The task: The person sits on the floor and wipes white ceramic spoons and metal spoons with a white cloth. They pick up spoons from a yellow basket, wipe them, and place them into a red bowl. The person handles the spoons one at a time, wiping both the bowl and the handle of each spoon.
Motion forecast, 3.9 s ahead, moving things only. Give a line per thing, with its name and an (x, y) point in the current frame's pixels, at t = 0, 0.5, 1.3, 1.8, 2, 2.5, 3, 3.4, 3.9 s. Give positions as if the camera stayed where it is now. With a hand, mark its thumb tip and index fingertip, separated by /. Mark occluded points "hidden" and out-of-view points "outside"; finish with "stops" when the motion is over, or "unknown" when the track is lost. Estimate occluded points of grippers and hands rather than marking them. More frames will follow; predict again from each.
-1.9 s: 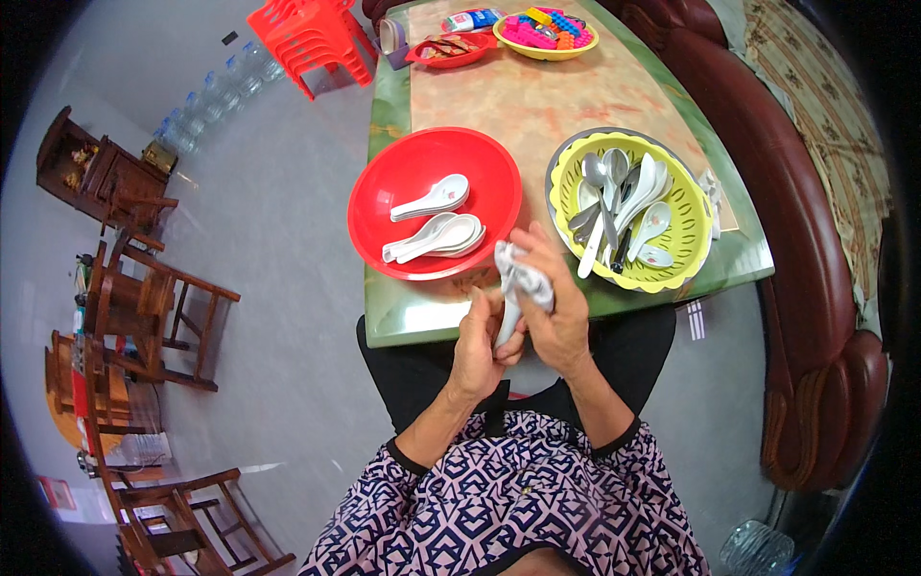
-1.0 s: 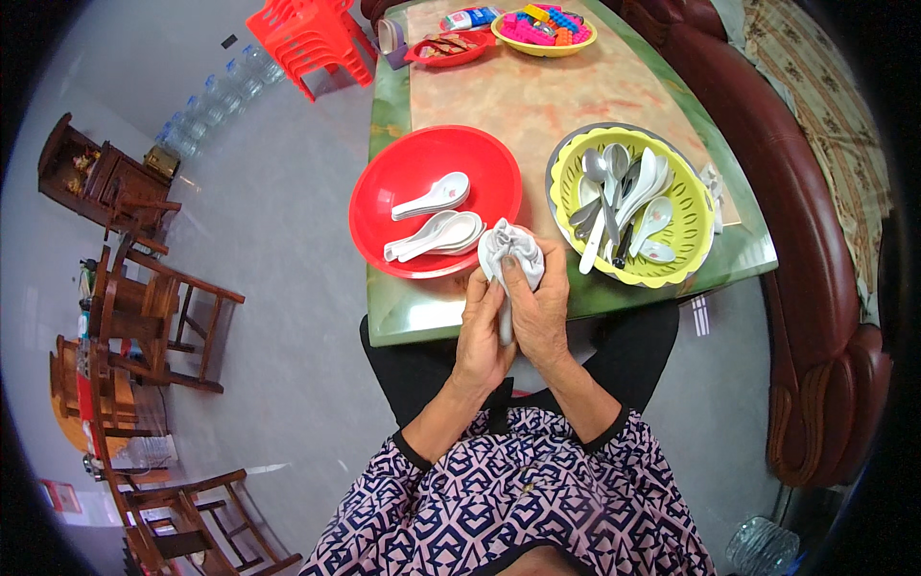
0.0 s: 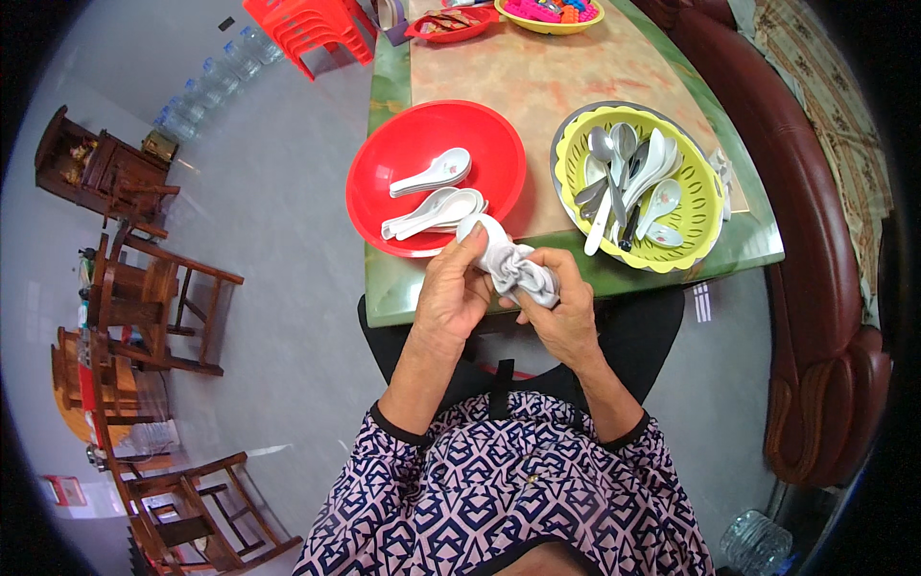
white cloth: (520, 272) (534, 269) (524, 320) (502, 300) (500, 307) (490, 270) (487, 338) (511, 282) (528, 297)
white ceramic spoon with pink flower: (486, 242) (490, 244) (469, 261) (488, 277) (490, 280) (489, 291) (468, 266) (478, 275) (478, 275)
left hand: (474, 228)/(487, 223) (483, 230)/(491, 216) (445, 225)/(471, 204) (456, 243)/(494, 227) (457, 244)/(503, 226) (452, 242)/(495, 226) (428, 232)/(470, 213) (436, 233)/(484, 217) (444, 235)/(482, 218)
right hand: (515, 289)/(527, 261) (512, 282)/(524, 249) (509, 332)/(513, 303) (504, 317)/(483, 277) (504, 324)/(484, 289) (497, 288)/(485, 237) (493, 350)/(472, 315) (513, 299)/(509, 256) (521, 310)/(528, 280)

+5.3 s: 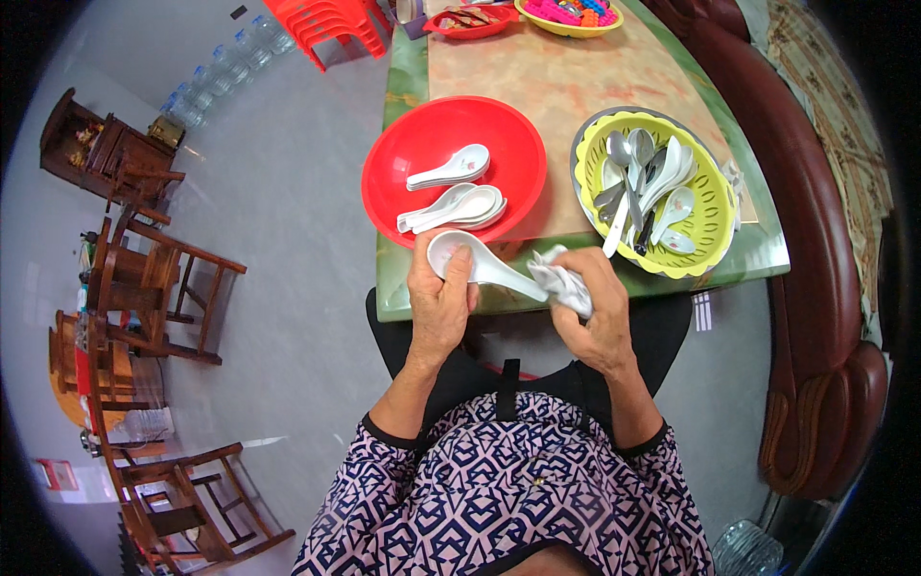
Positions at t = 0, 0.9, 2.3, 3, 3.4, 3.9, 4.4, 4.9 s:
white cloth: (561, 281) (532, 289) (518, 264) (525, 270) (508, 290) (538, 277) (548, 269) (540, 268)
white ceramic spoon with pink flower: (478, 264) (502, 252) hidden (500, 248) (500, 245) (453, 180) (461, 166) (462, 169)
left hand: (466, 246)/(466, 242) (504, 259)/(514, 252) (495, 295)/(497, 263) (495, 265)/(493, 273) (492, 261)/(494, 259) (433, 201)/(428, 203) (446, 174)/(436, 176) (450, 184)/(433, 176)
right hand: (553, 302)/(551, 263) (522, 292)/(525, 281) (525, 287)/(518, 258) (523, 259)/(509, 239) (504, 303)/(499, 275) (540, 286)/(531, 263) (552, 279)/(546, 256) (541, 281)/(536, 256)

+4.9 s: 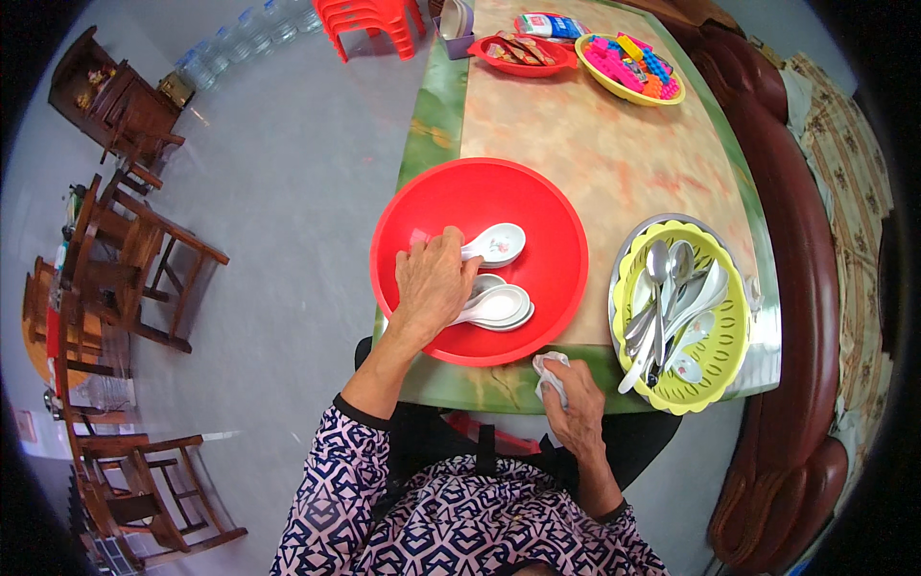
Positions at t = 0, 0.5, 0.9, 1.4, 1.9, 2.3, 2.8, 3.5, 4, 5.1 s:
white cloth: (550, 374) (543, 384) (537, 380) (530, 376) (596, 386) (660, 393) (575, 408) (627, 360) (578, 371) (559, 405)
white ceramic spoon with pink flower: (694, 334) (694, 334) (694, 334) (691, 332) (703, 294) (603, 349) (583, 365) (578, 401) (567, 382) (558, 373)
left hand: (471, 261)/(454, 248) (476, 264)/(456, 238) (648, 338)/(650, 331) (657, 348)/(656, 342) (670, 325)/(661, 313) (576, 386)/(584, 370) (552, 409)/(569, 386) (574, 410)/(592, 382) (552, 360)/(573, 335) (532, 353)/(560, 326)
right hand: (547, 386)/(549, 362) (536, 396)/(539, 378) (540, 403)/(543, 384) (526, 415)/(534, 390) (529, 418)/(542, 391) (643, 397)/(682, 383) (569, 414)/(577, 395) (611, 356)/(637, 344) (571, 380)/(584, 362) (558, 416)/(562, 394)

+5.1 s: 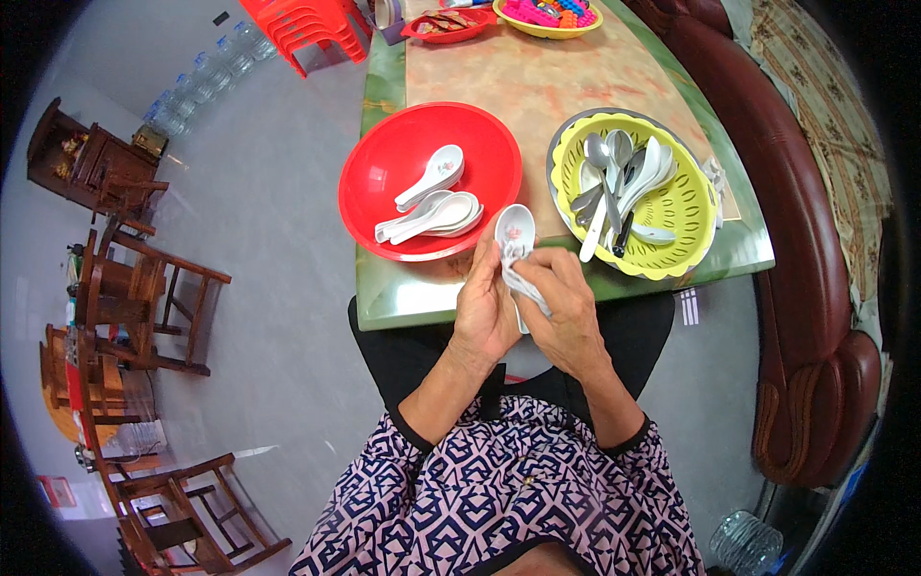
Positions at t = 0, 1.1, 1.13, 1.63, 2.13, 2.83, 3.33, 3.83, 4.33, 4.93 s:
white cloth: (521, 281) (512, 324) (514, 336) (516, 252) (493, 264) (495, 286) (497, 224) (517, 272) (525, 269) (499, 293)
white ceramic spoon with pink flower: (515, 255) (500, 252) (498, 253) (510, 288) (503, 270) (494, 246) (500, 261) (489, 236) (494, 240) (478, 245)
left hand: (485, 240)/(508, 215) (471, 236)/(499, 226) (471, 236)/(498, 229) (510, 256)/(527, 266) (512, 273)/(511, 251) (460, 231)/(501, 216) (465, 238)/(498, 213) (450, 223)/(490, 202) (461, 229)/(498, 209) (477, 227)/(480, 209)
right hand: (525, 295)/(519, 267) (519, 339)/(508, 316) (524, 339)/(515, 316) (522, 274)/(518, 238) (511, 292)/(503, 261) (512, 311)/(505, 282) (521, 251)/(515, 208) (504, 289)/(507, 262) (511, 283)/(506, 267) (502, 303)/(514, 301)

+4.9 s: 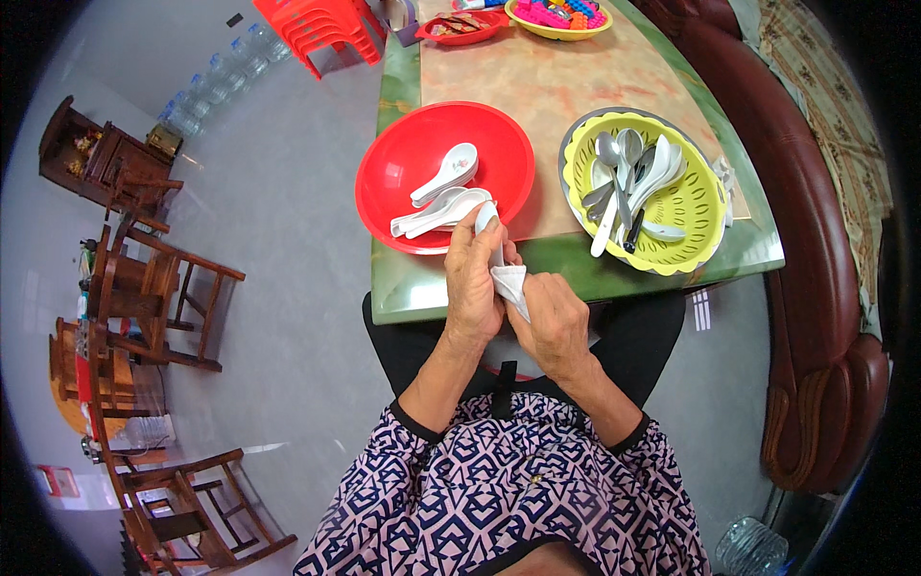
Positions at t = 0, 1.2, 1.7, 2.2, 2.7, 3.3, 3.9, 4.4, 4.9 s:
white cloth: (511, 287) (490, 328) (506, 249) (495, 315) (523, 253) (549, 213) (534, 234) (528, 243) (530, 271)
white ceramic spoon with pink flower: (491, 239) (489, 277) (499, 306) (485, 273) (503, 293) (525, 246) (525, 259) (515, 276) (495, 234)
left hand: (490, 222)/(493, 205) (465, 239)/(511, 239) (478, 252)/(511, 235) (453, 245)/(481, 232) (467, 244)/(510, 240) (521, 262)/(525, 270) (502, 243)/(480, 216) (503, 228)/(495, 195) (483, 222)/(487, 205)
right hand: (514, 297)/(526, 294) (508, 336)/(491, 323) (513, 276)/(506, 253) (506, 316)/(492, 302) (540, 277)/(528, 252) (540, 223)/(541, 194) (522, 239)/(520, 215) (506, 260)/(499, 239) (513, 280)/(504, 272)

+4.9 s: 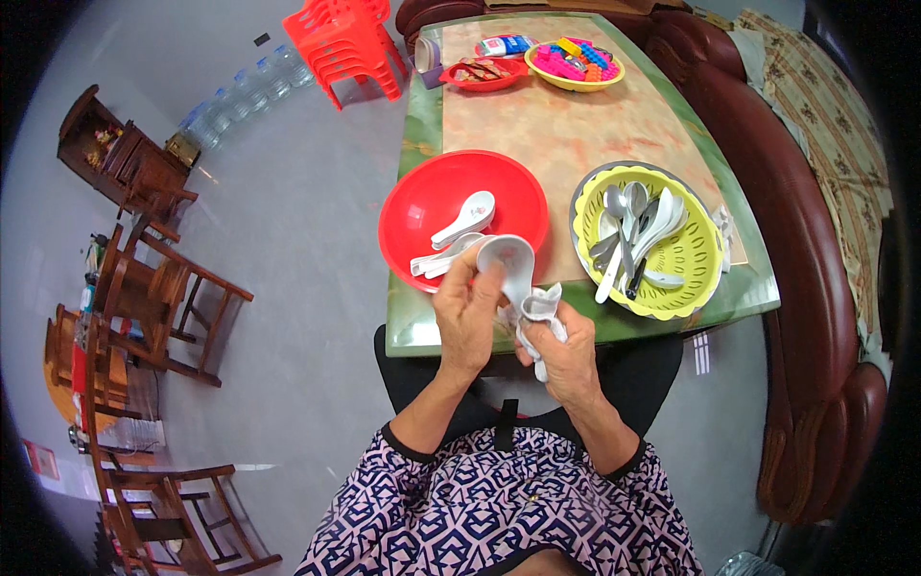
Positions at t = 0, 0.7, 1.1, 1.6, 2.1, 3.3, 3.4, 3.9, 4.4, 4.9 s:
white cloth: (540, 314) (543, 333) (566, 319) (564, 318) (552, 321) (558, 348) (561, 344) (566, 312) (579, 251) (535, 307)
white ceramic spoon with pink flower: (511, 279) (469, 218) (468, 232) (470, 232) (465, 242) stops
white ceramic spoon with pink flower: (662, 278) (662, 278) (662, 278) (662, 278) (662, 278) (670, 256) (653, 236) (578, 277) (565, 300) (549, 278)
left hand: (501, 267)/(505, 252) (456, 232)/(452, 223) (451, 238)/(447, 228) (456, 241)/(449, 230) (561, 250)/(562, 239) (666, 275)/(660, 269) (657, 255)/(651, 255) (560, 287)/(572, 281) (555, 318)/(571, 314) (512, 299)/(535, 287)
right hand: (523, 322)/(516, 314) (537, 347)/(535, 327) (565, 328)/(569, 307) (560, 328)/(565, 305) (549, 331)/(558, 310) (549, 346)/(558, 324) (557, 351)/(564, 330) (557, 330)/(575, 297) (581, 258)/(573, 242) (542, 319)/(539, 296)

